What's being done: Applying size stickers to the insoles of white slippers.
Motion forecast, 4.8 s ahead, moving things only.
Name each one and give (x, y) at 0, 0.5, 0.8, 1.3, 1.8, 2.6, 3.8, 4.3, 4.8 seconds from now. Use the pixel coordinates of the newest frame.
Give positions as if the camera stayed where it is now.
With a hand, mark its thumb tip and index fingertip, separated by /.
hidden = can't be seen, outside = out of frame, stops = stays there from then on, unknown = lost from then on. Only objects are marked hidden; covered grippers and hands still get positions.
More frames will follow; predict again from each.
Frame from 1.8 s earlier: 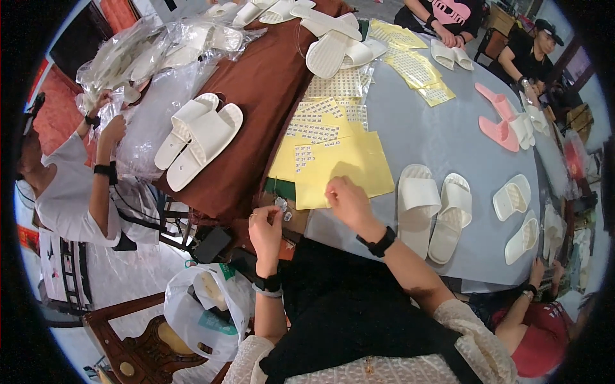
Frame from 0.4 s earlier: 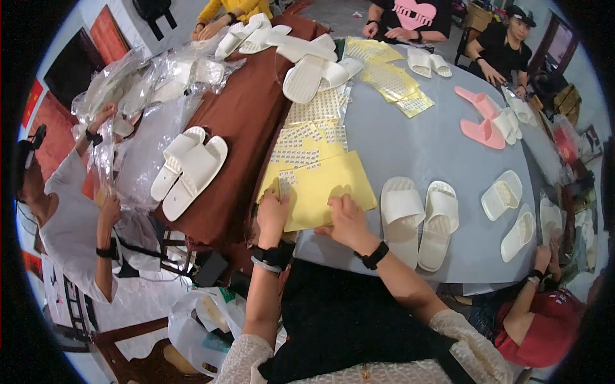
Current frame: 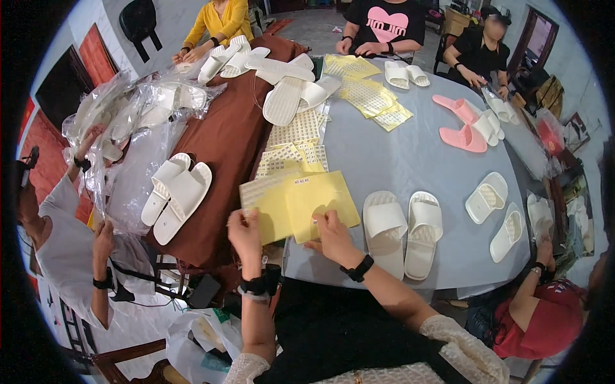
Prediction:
yellow sheet with rows of size stickers: (272, 204) (233, 206) (253, 207) (337, 223) (333, 226) (316, 230) (330, 245) (335, 236) (339, 233)
left hand: (255, 213)/(247, 213) (205, 232)/(207, 229) (227, 226)/(231, 221) (310, 240)/(314, 234) (309, 246)/(314, 240) (277, 240)/(282, 241) (301, 249)/(307, 244) (314, 255)/(315, 250) (317, 253)/(321, 256)
right hand: (308, 245)/(317, 218) (317, 246)/(324, 228) (339, 234)/(339, 228) (318, 236)/(320, 228) (325, 242)/(332, 232) (341, 263)/(348, 258) (372, 252)/(375, 247) (324, 249)/(330, 243) (329, 253)/(336, 247)

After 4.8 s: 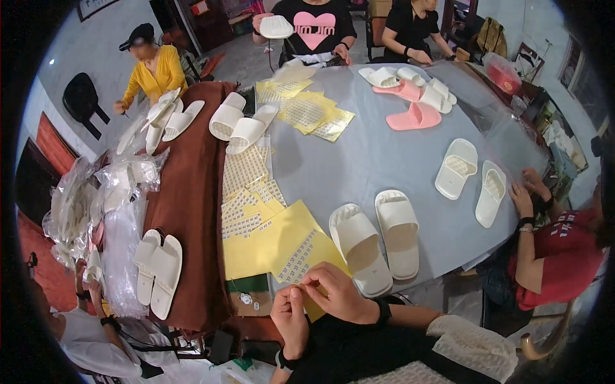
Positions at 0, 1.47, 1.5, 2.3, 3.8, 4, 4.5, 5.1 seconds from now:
yellow sheet with rows of size stickers: (309, 264) (267, 278) (266, 279) (291, 241) (277, 233) stops
white slipper: (360, 249) (360, 249) (360, 249) (360, 249) (454, 194) stops
white slipper: (398, 233) (398, 233) (398, 233) (398, 233) (475, 190) stops
white slipper: (146, 263) (146, 263) (146, 263) (146, 263) (146, 263) (146, 263) (146, 283) (150, 278)
left hand: (294, 290)/(300, 291) (226, 293)/(234, 287) (225, 294)/(231, 286) (258, 244)/(261, 234) (164, 261)/(149, 258) (130, 278)/(123, 277) (157, 258)/(148, 251) (134, 287)/(135, 283)
right hand: (304, 288)/(309, 281) (404, 256)/(406, 254) (402, 256)/(403, 255) (395, 250)/(398, 249) (443, 206)/(456, 190) (431, 225)/(439, 208) (418, 226)/(423, 208) (406, 241)/(411, 222)

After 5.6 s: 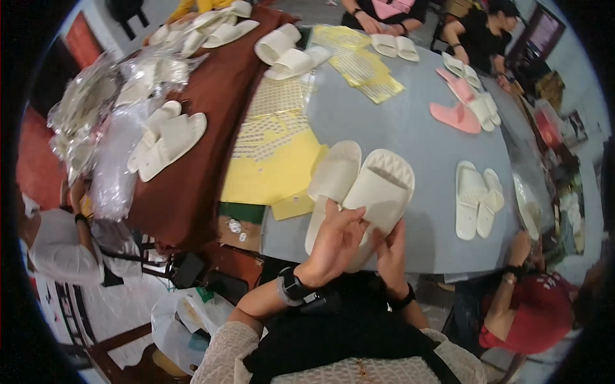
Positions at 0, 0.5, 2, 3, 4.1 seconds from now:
white slipper: (332, 189) (347, 208) (347, 206) (349, 206) (351, 210)
white slipper: (378, 202) (394, 220) (384, 218) (384, 219) (391, 219)
left hand: (354, 207)/(356, 185) (311, 233)/(313, 225) (341, 232)/(337, 228) (339, 235)/(336, 232) (326, 251)/(324, 245)
right hand: (372, 232)/(393, 204) (409, 242)/(414, 232) (386, 255)/(389, 249) (389, 252)/(393, 251) (392, 254)/(392, 252)

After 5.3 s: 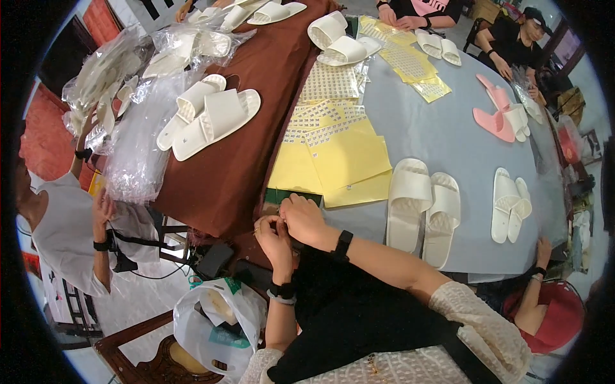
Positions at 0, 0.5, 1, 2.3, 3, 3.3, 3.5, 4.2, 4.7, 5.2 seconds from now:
yellow sheet with rows of size stickers: (346, 156) (346, 156) (346, 156) (346, 156) (346, 156) (346, 156) (346, 156) (346, 156) (343, 155) (281, 137)
left hand: (281, 219)/(277, 219) (281, 220)/(276, 215) (284, 227)/(278, 213) (348, 216)/(342, 195) (351, 219)/(344, 196) (349, 220)/(342, 195) (367, 233)/(370, 211) (369, 219)/(367, 209) (326, 167)/(301, 155) (258, 166)/(263, 157)
right hand: (287, 216)/(288, 212) (286, 216)/(286, 210) (288, 217)/(289, 213) (357, 184)/(360, 182) (357, 185)/(362, 185) (407, 217)/(411, 216) (406, 229)/(411, 228) (415, 232)/(418, 228) stops

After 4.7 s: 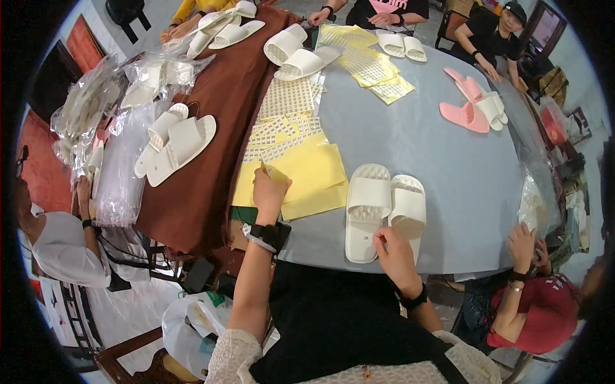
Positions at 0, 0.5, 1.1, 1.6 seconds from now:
yellow sheet with rows of size stickers: (304, 168) (231, 159) (309, 201) (243, 171)
left hand: (288, 181)/(264, 171) (215, 187)/(221, 178) (287, 198)/(271, 190) (219, 185)/(217, 185)

